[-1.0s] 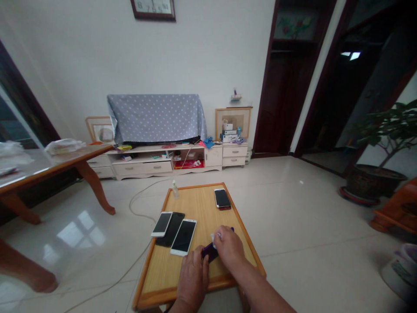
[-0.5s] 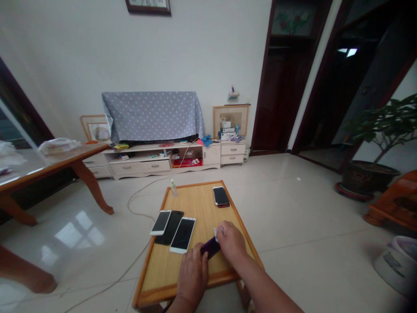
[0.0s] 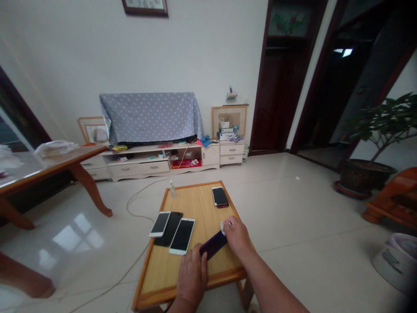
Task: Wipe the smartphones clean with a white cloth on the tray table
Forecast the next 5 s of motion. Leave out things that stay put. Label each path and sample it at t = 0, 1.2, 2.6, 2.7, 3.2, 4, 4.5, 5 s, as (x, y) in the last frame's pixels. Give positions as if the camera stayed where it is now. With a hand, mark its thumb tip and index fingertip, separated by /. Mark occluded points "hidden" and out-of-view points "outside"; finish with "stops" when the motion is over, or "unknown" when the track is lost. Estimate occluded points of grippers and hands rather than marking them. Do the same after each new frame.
purple-blue smartphone: (213, 244) (213, 243) (217, 246) (218, 249) (214, 249) (208, 253) stops
small white cloth: (225, 227) (228, 227) (223, 233) (216, 240) (214, 240) (217, 245) (219, 244) (218, 239)
left hand: (204, 255)/(202, 247) (203, 252)/(201, 246) (210, 266)/(208, 252) (210, 268)/(207, 252) (208, 267)/(203, 248) (203, 274)/(200, 251) stops
right hand: (226, 224)/(224, 227) (229, 227)/(227, 226) (223, 246)/(216, 242) (218, 257)/(211, 246) (212, 257)/(209, 241) (222, 239)/(221, 240) (222, 247)/(218, 248) (220, 249)/(215, 243)

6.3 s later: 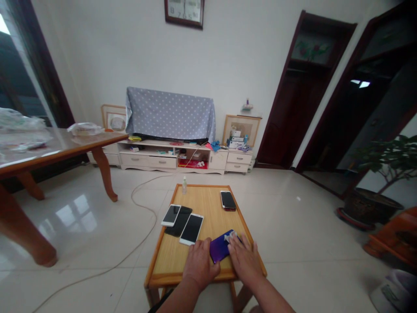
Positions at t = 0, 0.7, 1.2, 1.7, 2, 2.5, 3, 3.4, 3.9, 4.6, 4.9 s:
small white cloth: (229, 237) (224, 254) (229, 249) (232, 233) (231, 244) (229, 248) (224, 250) (219, 248) (220, 250) (234, 236) (237, 240)
right hand: (228, 250)/(225, 241) (225, 264)/(223, 252) (229, 261)/(226, 250) (230, 240)/(227, 234) (232, 254)/(227, 244) (230, 257)/(224, 248) (227, 259)/(219, 251) (221, 259)/(214, 250) (223, 260)/(216, 251) (233, 246)/(229, 238) (238, 249)/(233, 241)

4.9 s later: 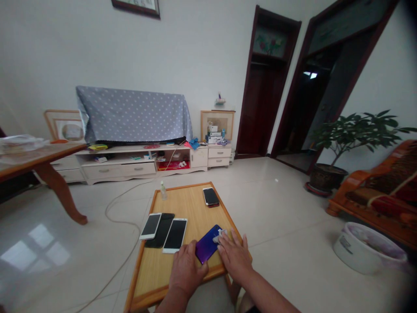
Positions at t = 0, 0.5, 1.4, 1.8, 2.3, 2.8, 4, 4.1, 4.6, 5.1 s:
small white cloth: (220, 237) (216, 238) (203, 241) (203, 241) (208, 239) (215, 241) (218, 242) (214, 250) (214, 250) (222, 234)
right hand: (221, 245)/(216, 238) (216, 246)/(211, 239) (207, 247)/(200, 240) (205, 249)/(198, 241) (210, 251)/(205, 243) (217, 251)/(213, 244) (215, 253)/(217, 243) (211, 259)/(213, 247) (214, 259)/(212, 248) (224, 244)/(222, 234)

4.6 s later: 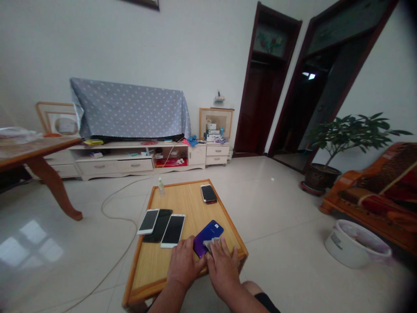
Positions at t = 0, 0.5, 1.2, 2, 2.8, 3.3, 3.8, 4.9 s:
purple-blue smartphone: (207, 239) (206, 238) (205, 238) (205, 241) (205, 235) (204, 233) stops
small white cloth: (210, 243) (219, 229) (215, 224) (213, 228) (210, 223) (212, 223) (206, 227) (213, 218)
left hand: (201, 254)/(195, 240) (200, 255)/(196, 240) (198, 256)/(195, 240) (199, 261)/(197, 244) (194, 247)/(197, 243) (196, 244)/(198, 242) stops
right hand: (211, 252)/(209, 242) (221, 238)/(219, 229) (217, 225)/(216, 225) (216, 223)/(216, 226) (215, 215)/(213, 218) (217, 217)/(215, 221) (211, 222)/(209, 225) (215, 214)/(213, 217)

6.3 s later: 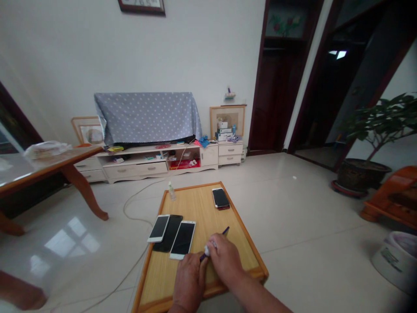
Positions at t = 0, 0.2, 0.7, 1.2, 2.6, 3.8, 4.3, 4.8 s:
small white cloth: (208, 250) (203, 254) (200, 255) (203, 256) (223, 230) (225, 225) (221, 231) (227, 232)
left hand: (204, 262)/(206, 260) (204, 261)/(206, 262) (204, 262)/(206, 264) (204, 261)/(206, 260) (205, 260)/(206, 257) (205, 260)/(207, 258) (203, 258)/(204, 254) (200, 258)/(197, 244)
right hand: (212, 243)/(210, 246) (208, 248)/(206, 252) (205, 251)/(204, 255) (209, 247)/(207, 250) (224, 229)/(222, 232) (228, 223)/(226, 225) (224, 228)/(222, 226) (224, 233)/(225, 234)

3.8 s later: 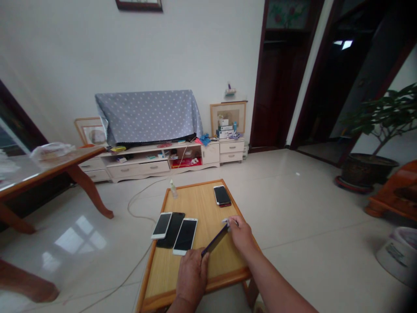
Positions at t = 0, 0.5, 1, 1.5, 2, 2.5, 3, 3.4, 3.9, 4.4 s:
purple-blue smartphone: (215, 241) (213, 243) (216, 247) (222, 250) (222, 251) (219, 251) stops
small white cloth: (226, 222) (222, 227) (228, 228) (230, 227) (233, 226) (235, 225) (228, 241) (227, 240) (226, 236) (225, 240)
left hand: (207, 256)/(208, 253) (204, 254)/(206, 250) (202, 253)/(198, 240) (217, 268)/(205, 244) (217, 269)/(207, 248) stops
right hand: (229, 219)/(227, 222) (225, 224)/(223, 222) (225, 230)/(227, 230) (228, 228)/(231, 231) (228, 228)/(230, 232) (238, 219)/(237, 219) (232, 238)/(231, 235) (231, 238)/(228, 240) (230, 239)/(227, 241) (231, 241)/(227, 245)

